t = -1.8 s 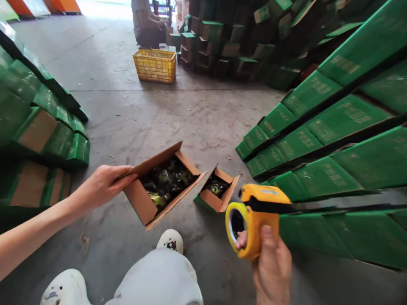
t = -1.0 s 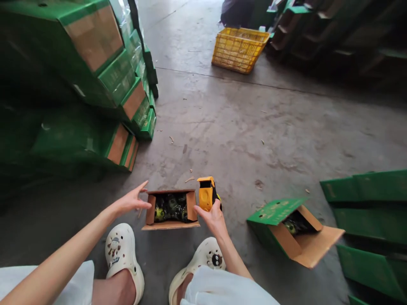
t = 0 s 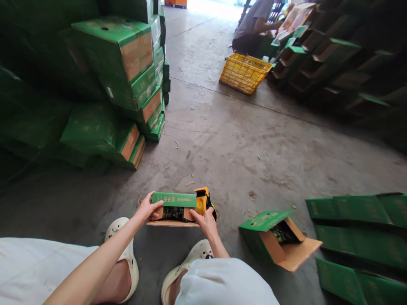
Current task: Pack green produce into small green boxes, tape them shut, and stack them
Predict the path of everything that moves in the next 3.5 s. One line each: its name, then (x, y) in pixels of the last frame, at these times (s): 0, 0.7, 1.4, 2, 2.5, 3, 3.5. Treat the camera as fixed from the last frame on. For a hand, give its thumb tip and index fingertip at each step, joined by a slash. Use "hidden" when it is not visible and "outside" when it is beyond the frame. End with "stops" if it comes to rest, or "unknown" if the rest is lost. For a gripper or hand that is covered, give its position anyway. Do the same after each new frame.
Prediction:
yellow tape dispenser: (204, 202) (204, 189) (204, 189) (205, 192) (206, 195) (214, 210) (206, 190)
left hand: (165, 200)/(155, 193) (166, 221)/(168, 204) (172, 203)/(175, 191) (172, 203)/(178, 192) (185, 210)/(186, 194) (171, 217)/(173, 216) (182, 218)/(182, 205)
right hand: (193, 211)/(203, 211) (193, 199)/(206, 194) (193, 199)/(204, 197) unknown

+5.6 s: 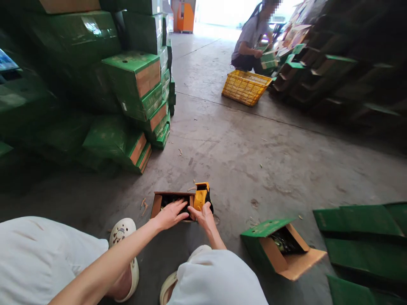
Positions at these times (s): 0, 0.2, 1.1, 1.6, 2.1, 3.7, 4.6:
small green produce box: (174, 206) (172, 206) (171, 205) (170, 204) (171, 205) (166, 207) (156, 203)
yellow tape dispenser: (203, 197) (201, 196) (202, 198) (201, 194) (199, 194) (180, 202) (170, 205)
left hand: (183, 212)/(186, 202) (157, 200)/(151, 189) (164, 199)/(158, 196) (163, 199)/(158, 192) (174, 210)/(175, 194) (172, 225)/(176, 203) unknown
right hand: (191, 205)/(199, 204) (192, 206)/(199, 204) (190, 207)/(199, 206) (188, 209)/(205, 198) (188, 207)/(202, 196) (180, 205)/(181, 204) (170, 204)/(179, 207)

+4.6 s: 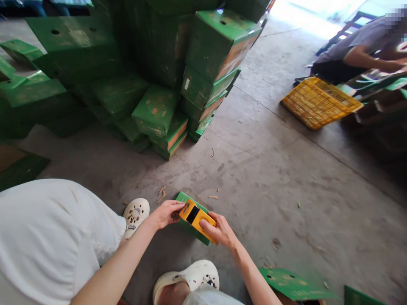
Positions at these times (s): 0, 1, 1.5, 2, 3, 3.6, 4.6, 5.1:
small green produce box: (193, 218) (193, 218) (188, 216) (189, 218) (200, 222) (206, 226) (206, 229) (210, 231)
yellow tape dispenser: (198, 220) (197, 221) (197, 219) (197, 221) (217, 234) (219, 240) (234, 258) (232, 248)
right hand: (200, 221)/(207, 227) (196, 217)/(206, 226) (196, 216)/(206, 225) (197, 217)/(205, 226) (213, 236)/(226, 243) (215, 242)/(224, 246) (231, 259)/(237, 263) (218, 239)/(220, 237)

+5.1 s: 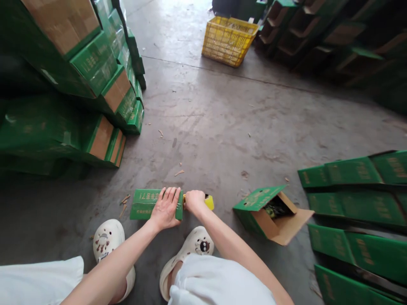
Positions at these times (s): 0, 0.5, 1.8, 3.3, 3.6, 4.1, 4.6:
small green produce box: (156, 204) (158, 203) (157, 212) (145, 198) (138, 194) (140, 189) (161, 205)
yellow tape dispenser: (201, 202) (198, 200) (190, 231) hidden (167, 211) (167, 208) (173, 209)
left hand: (180, 217)/(181, 189) (160, 218)/(158, 189) (138, 188)/(139, 193) (138, 205)/(136, 180) (130, 194)/(125, 178) (143, 206)/(132, 180) (152, 210)/(144, 190)
right hand: (187, 203)/(190, 200) (194, 202)/(202, 201) (190, 236)/(197, 240) unknown

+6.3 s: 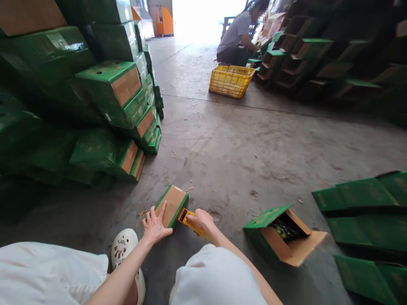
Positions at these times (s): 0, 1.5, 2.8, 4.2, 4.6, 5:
small green produce box: (170, 208) (23, 132) hidden (23, 134) stops
small green produce box: (282, 235) hidden hidden (179, 221) (173, 221) (173, 221)
yellow tape dispenser: (193, 223) (159, 204) (299, 222) (201, 218) (202, 220) (198, 212)
left hand: (167, 230)/(163, 204) (48, 160)/(42, 141) unknown
right hand: (187, 217)/(192, 222) (152, 199)/(170, 210) (305, 224)/(316, 248) (184, 223)/(199, 220) (182, 223)/(199, 221) unknown

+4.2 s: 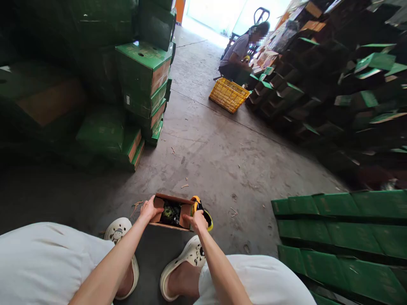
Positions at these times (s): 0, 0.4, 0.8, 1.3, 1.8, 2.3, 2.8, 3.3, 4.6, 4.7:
yellow tape dispenser: (200, 212) (200, 214) (198, 207) (195, 199) (196, 198) (196, 198) (194, 196) (189, 198) (173, 207) (172, 207)
left hand: (162, 209)/(157, 197) (166, 189)/(162, 196) (164, 206)/(157, 194) (162, 205)/(157, 191) (173, 229)/(175, 214) (175, 214)/(174, 199) (172, 226)/(174, 200) (170, 225)/(174, 203) (159, 199)/(159, 206) (154, 197)/(154, 203)

